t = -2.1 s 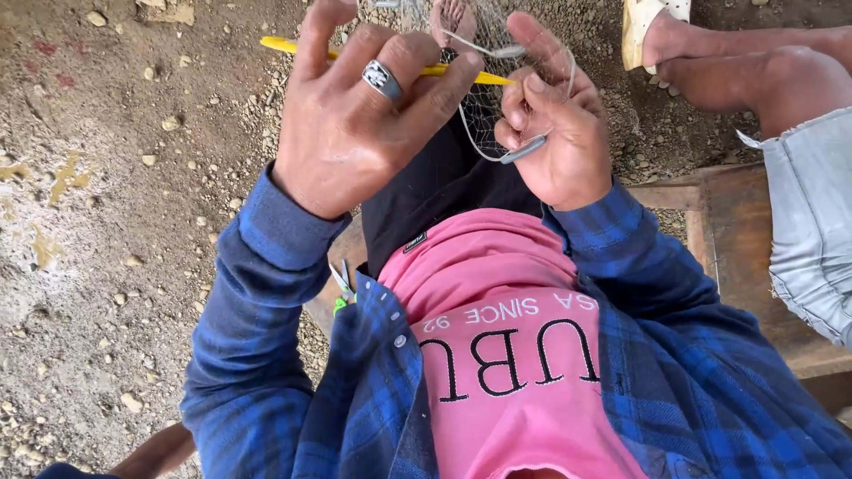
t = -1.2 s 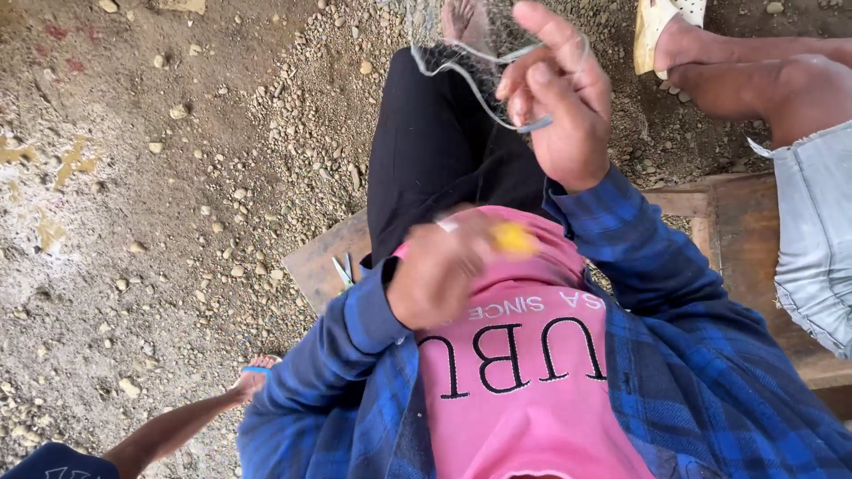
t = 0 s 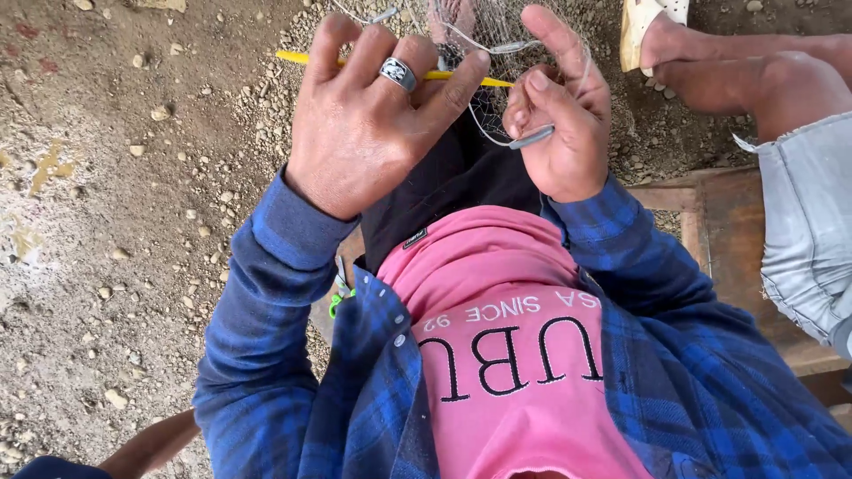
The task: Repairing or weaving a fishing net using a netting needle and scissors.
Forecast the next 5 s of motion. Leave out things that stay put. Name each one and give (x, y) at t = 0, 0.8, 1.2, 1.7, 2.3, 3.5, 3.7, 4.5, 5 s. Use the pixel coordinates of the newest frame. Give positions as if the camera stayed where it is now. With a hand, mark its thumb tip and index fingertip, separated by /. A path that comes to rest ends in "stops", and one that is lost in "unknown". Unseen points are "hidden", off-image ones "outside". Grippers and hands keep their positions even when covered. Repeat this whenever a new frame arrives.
yellow netting needle: (394, 71) (431, 74) (581, 310) (581, 266) (552, 232) (600, 44) (617, 106) (681, 329) (699, 351)
fishing net with weighted line: (490, 53) (485, 46) (451, 56) (482, 56) (536, 49) (595, 70) (589, 72) (544, 51) (542, 51)
left hand: (448, 68)/(478, 57) (476, 87)/(504, 85) (584, 292)/(598, 300) (569, 262)/(586, 262) (541, 230)/(565, 220) (554, 22)/(567, 34) unknown
right hand: (532, 77)/(531, 14) (521, 81)/(512, 14) (519, 81)/(506, 21) (530, 84)/(524, 62) (596, 41)/(590, 41) (666, 45)/(658, 34) (659, 49)/(659, 30) (626, 44)/(618, 55) (617, 65)/(616, 57)

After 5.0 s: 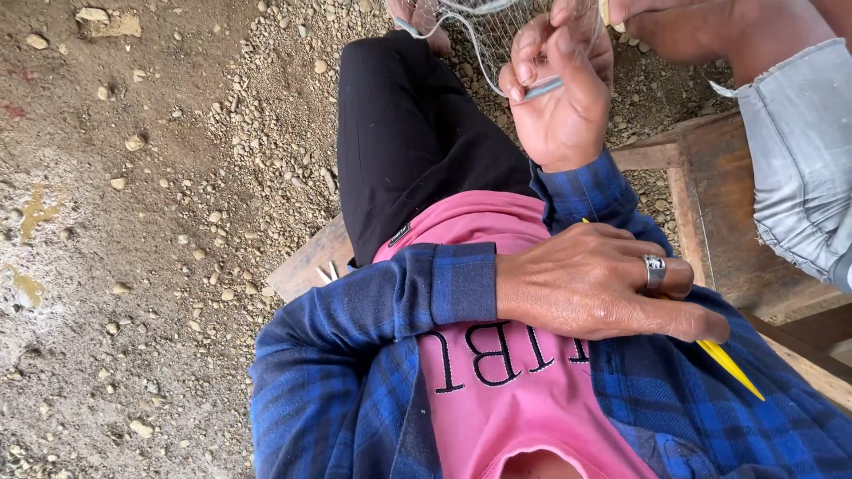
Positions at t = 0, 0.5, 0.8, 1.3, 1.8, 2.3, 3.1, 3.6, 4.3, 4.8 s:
yellow netting needle: (679, 319) (709, 319) (438, 113) (428, 105) (531, 39) outside (431, 123) (590, 311) (640, 320) (758, 352)
fishing net with weighted line: (479, 33) (466, 24) (469, 29) (466, 18) outside (465, 31) (447, 38) (437, 44) (418, 51) (472, 8)
left hand: (674, 293)/(718, 322) (644, 300)/(699, 284) (407, 119)/(442, 90) (429, 103)/(459, 76) (505, 75)/(526, 31) outside (528, 134)/(546, 126) (579, 307)/(603, 298) (636, 317)/(661, 325) (688, 327)/(746, 305)
right hand: (558, 38)/(557, 29) (528, 67)/outside (520, 77)/outside (515, 83)/outside (507, 62)/outside (481, 29)/outside (495, 49)/outside (485, 78)/(451, 19) (483, 107)/(460, 35) (531, 50)/outside

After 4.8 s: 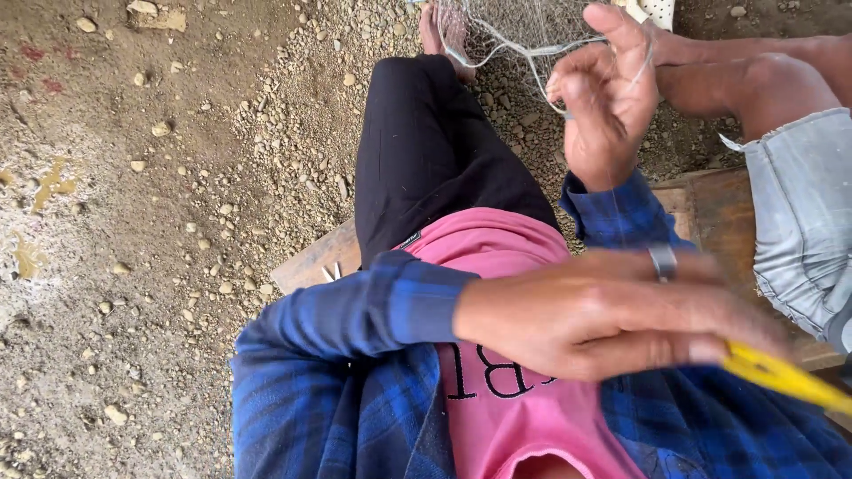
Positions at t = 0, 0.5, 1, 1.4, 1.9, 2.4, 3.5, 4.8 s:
yellow netting needle: (759, 367) (452, 108) (455, 121) (456, 132) (575, 231) (622, 303) (650, 295) (531, 97)
fishing net with weighted line: (513, 37) (498, 39) (492, 49) (484, 52) (460, 65) (477, 58) (470, 65) (474, 49)
left hand: (694, 340)/(750, 323) (465, 99)/(495, 80) (467, 119)/(489, 99) (473, 133)/(490, 118) (608, 258)/(607, 268) (611, 298)/(631, 295) (632, 297)/(682, 286) (505, 140)/(528, 112)
right hand: (563, 80)/(591, 14) (563, 72)/(555, 18) (550, 84)/(543, 28) (541, 99)/(536, 41) (519, 103)/(512, 53) (520, 119)/(525, 43) (520, 112)/(532, 52) (568, 53)/(539, 21)

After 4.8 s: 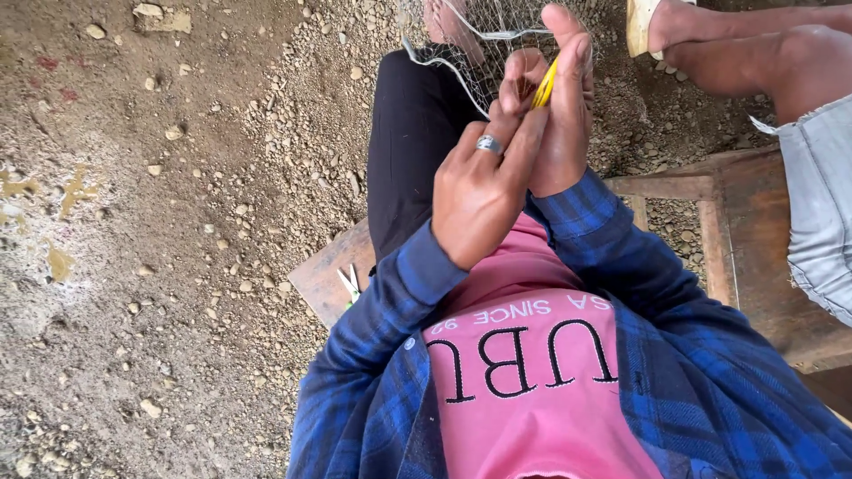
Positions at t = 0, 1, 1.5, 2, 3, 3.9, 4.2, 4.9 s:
yellow netting needle: (542, 96) (517, 143) (525, 138) (520, 141) (525, 130) (522, 127) (522, 129) (518, 135)
green-handled scissors: (351, 287) (354, 293) (346, 283) (335, 267) (501, 179) (498, 173) (482, 177) (367, 304)
left hand: (515, 143)/(539, 115) (363, 309)/(353, 310) (378, 310)/(380, 310) (353, 278)/(348, 263) (505, 227)/(513, 175) (505, 217)/(509, 165) (484, 218)/(483, 165) (365, 278)/(356, 275)
right hand: (581, 47)/(549, 12) (577, 51)/(537, 28) (584, 50)/(543, 33) (578, 54)/(539, 26) (569, 62)/(527, 44) (561, 65)/(522, 59) (563, 56)/(525, 50) (571, 31)/(534, 17)

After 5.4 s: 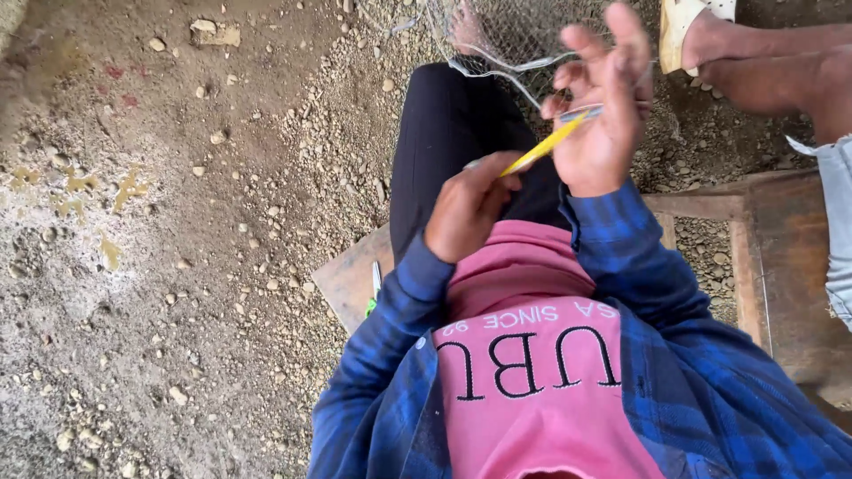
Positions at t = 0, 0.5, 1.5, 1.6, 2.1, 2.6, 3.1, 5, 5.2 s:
yellow netting needle: (543, 146) (469, 108) (436, 143) (435, 138) (438, 141) (436, 148) (433, 121) (444, 136) (439, 140)
fishing net with weighted line: (506, 47) (523, 35) (461, 68) (460, 62) (444, 58) (441, 60) (424, 28) (416, 0) (407, 17)
left hand: (503, 182)/(523, 162) (485, 85)/(500, 91) (458, 116)/(475, 115) (458, 114)/(475, 113) (457, 118)/(474, 116) (460, 123)/(475, 123) (456, 91)/(473, 92) (477, 117)/(494, 121) (467, 111)/(486, 113)
right hand: (623, 56)/(614, 15) (594, 91)/(576, 69) (697, 44)/(690, 47) (695, 43)/(692, 39) (698, 27)/(708, 39) (710, 52)/(703, 58) outside/(724, 2) (727, 72)/(685, 30) (747, 58)/(685, 37)

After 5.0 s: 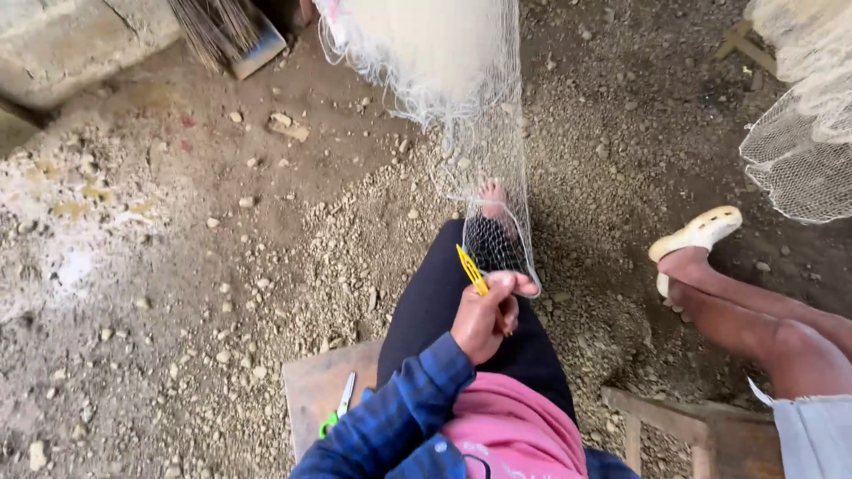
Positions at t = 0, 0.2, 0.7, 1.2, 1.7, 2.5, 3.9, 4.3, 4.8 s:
yellow netting needle: (479, 282) (476, 285) (479, 304) (419, 266) (350, 260) (319, 273) (338, 288) (473, 318) (392, 262)
fishing net with weighted line: (490, 186) (482, 195) (492, 201) (570, 195) (548, 188) (546, 204) (553, 207) (489, 230) (546, 215)
left hand: (510, 278)/(522, 285) (505, 271)/(519, 277) (513, 301)/(517, 306) (435, 245)/(426, 248) (361, 237)/(353, 227) (314, 244)/(317, 246) (358, 268)/(351, 269) (509, 318)/(500, 312) (397, 239)/(406, 238)
right hand: (706, 315)/(676, 274) (719, 310)/(675, 278) (561, 240)/(532, 236) (739, 292)/(743, 276) (750, 292)/(752, 272) (817, 282)/(826, 264) (806, 238)/(802, 220) (570, 266)/(522, 266) (722, 286)/(705, 247)

